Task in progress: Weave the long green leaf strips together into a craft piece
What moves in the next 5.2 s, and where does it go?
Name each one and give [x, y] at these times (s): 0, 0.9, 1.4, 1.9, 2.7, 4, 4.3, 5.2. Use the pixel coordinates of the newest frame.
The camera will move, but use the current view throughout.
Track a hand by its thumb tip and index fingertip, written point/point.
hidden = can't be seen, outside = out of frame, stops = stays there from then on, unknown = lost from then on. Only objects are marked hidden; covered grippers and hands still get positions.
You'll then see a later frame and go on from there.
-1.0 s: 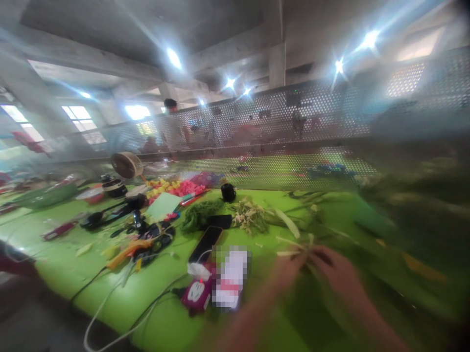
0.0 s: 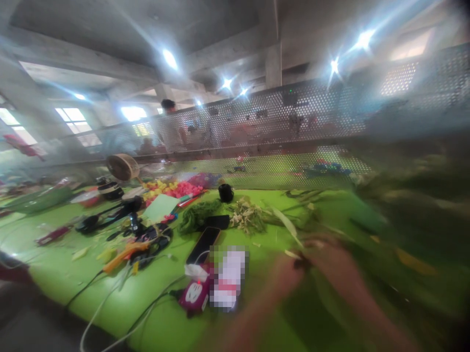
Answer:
bunch of long green leaf strips: [304, 255] [297, 245] [295, 247] [297, 247] [290, 247] [301, 253] [302, 253] [304, 250]
left hand: [289, 268]/[294, 269] [278, 248]/[277, 257] [281, 252]/[280, 259] [279, 251]/[279, 257] [279, 249]/[277, 257] [283, 265]/[289, 266] [289, 267]/[294, 267] [286, 264]/[295, 271]
right hand: [289, 254]/[289, 250] [282, 256]/[284, 266] [281, 266]/[278, 255] [292, 258]/[290, 258] unknown

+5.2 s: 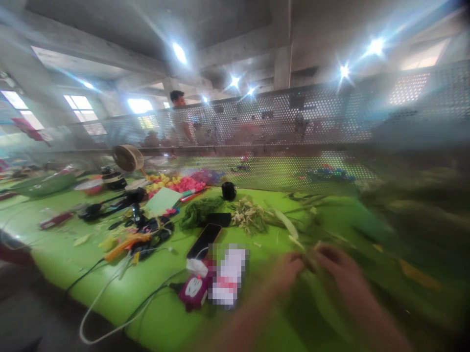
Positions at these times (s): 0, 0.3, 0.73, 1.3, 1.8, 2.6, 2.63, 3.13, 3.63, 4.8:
bunch of long green leaf strips: [308, 254] [306, 256] [307, 257] [307, 257] [306, 254] [298, 250] [297, 250] [292, 250] [290, 248] [308, 253]
left hand: [288, 268]/[296, 275] [287, 266]/[294, 271] [291, 271]/[291, 270] [288, 272]/[290, 271] [293, 273]/[295, 270] [287, 256]/[283, 260] [284, 252]/[281, 258] [274, 248]/[272, 249] [274, 247]/[273, 249] unknown
right hand: [296, 257]/[297, 257] [294, 262]/[294, 265] [292, 263]/[289, 267] [292, 264]/[291, 271] [293, 263]/[286, 257] [293, 265]/[283, 253] [293, 265]/[284, 253] [281, 270]/[277, 260] [285, 271]/[281, 266] [294, 256]/[290, 256]

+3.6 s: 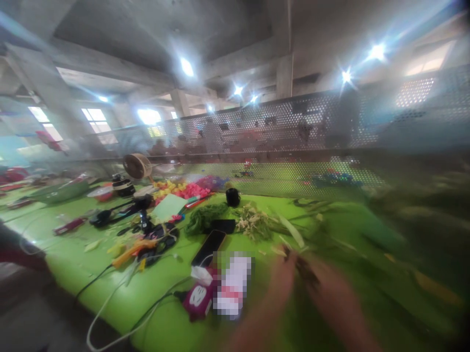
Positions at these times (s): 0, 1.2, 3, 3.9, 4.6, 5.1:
bunch of long green leaf strips: [297, 257] [315, 262] [304, 265] [315, 268] [311, 275] [323, 275]
right hand: [292, 281]/[287, 276] [301, 265]/[297, 265] [297, 276]/[289, 266] [300, 267]/[299, 271] [294, 275]/[293, 279] [302, 268]/[304, 274]

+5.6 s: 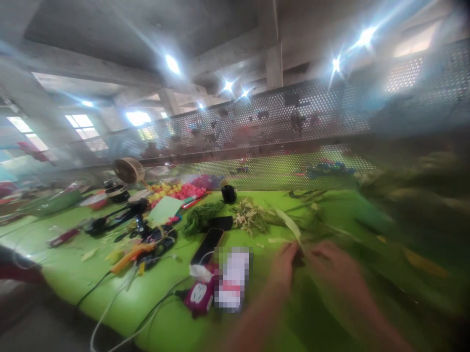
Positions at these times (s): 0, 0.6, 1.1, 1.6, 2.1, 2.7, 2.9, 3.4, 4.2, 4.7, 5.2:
right hand: [291, 258]/[291, 262] [292, 262]/[292, 270] [295, 256]/[293, 261] [293, 258]/[291, 256] [297, 257]/[294, 260] [292, 258]/[291, 263] [295, 255]/[294, 254] [296, 255]/[293, 257] [288, 269]/[278, 267] [289, 266]/[287, 266] [295, 254]/[294, 257]

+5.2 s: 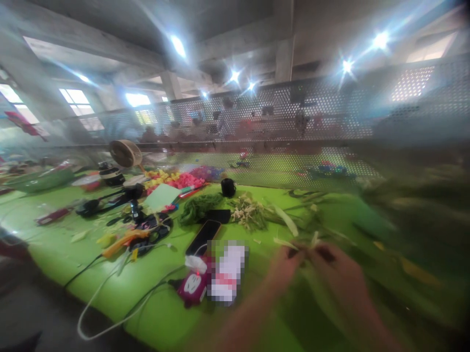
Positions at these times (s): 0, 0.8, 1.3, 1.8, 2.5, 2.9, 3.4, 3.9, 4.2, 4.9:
bunch of long green leaf strips: [308, 250] [310, 252] [312, 250] [309, 249] [298, 247] [297, 248] [301, 249] [299, 251] [296, 249] [310, 253]
left hand: [289, 255]/[290, 256] [289, 260]/[288, 257] [284, 251]/[280, 238] [287, 257]/[291, 261] [273, 243]/[273, 245] [276, 247]/[275, 249] [280, 249]/[278, 251] [277, 248]/[277, 251] [275, 244]/[276, 249] [285, 258]/[290, 262]
right hand: [294, 255]/[292, 257] [295, 256]/[296, 262] [301, 252]/[299, 256] [294, 253]/[292, 251] [283, 258]/[279, 256] [277, 264]/[270, 258] [279, 260]/[273, 253] [284, 259]/[277, 254] [284, 261]/[279, 264] [296, 256]/[295, 256]

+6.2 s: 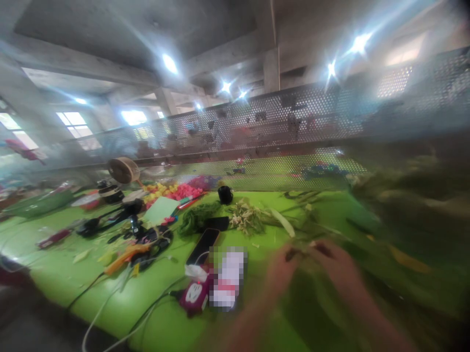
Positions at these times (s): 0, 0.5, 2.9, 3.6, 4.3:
bunch of long green leaf strips: [305, 250] [317, 235] [310, 246] [301, 243] [303, 243]
left hand: [284, 259]/[288, 257] [264, 241]/[266, 245] [288, 254]/[292, 260] [287, 257]/[285, 258] [284, 258]/[289, 257]
right hand: [290, 251]/[292, 255] [334, 231]/[326, 233] [301, 249]/[300, 249] [283, 257]/[284, 256] [289, 255]/[291, 257]

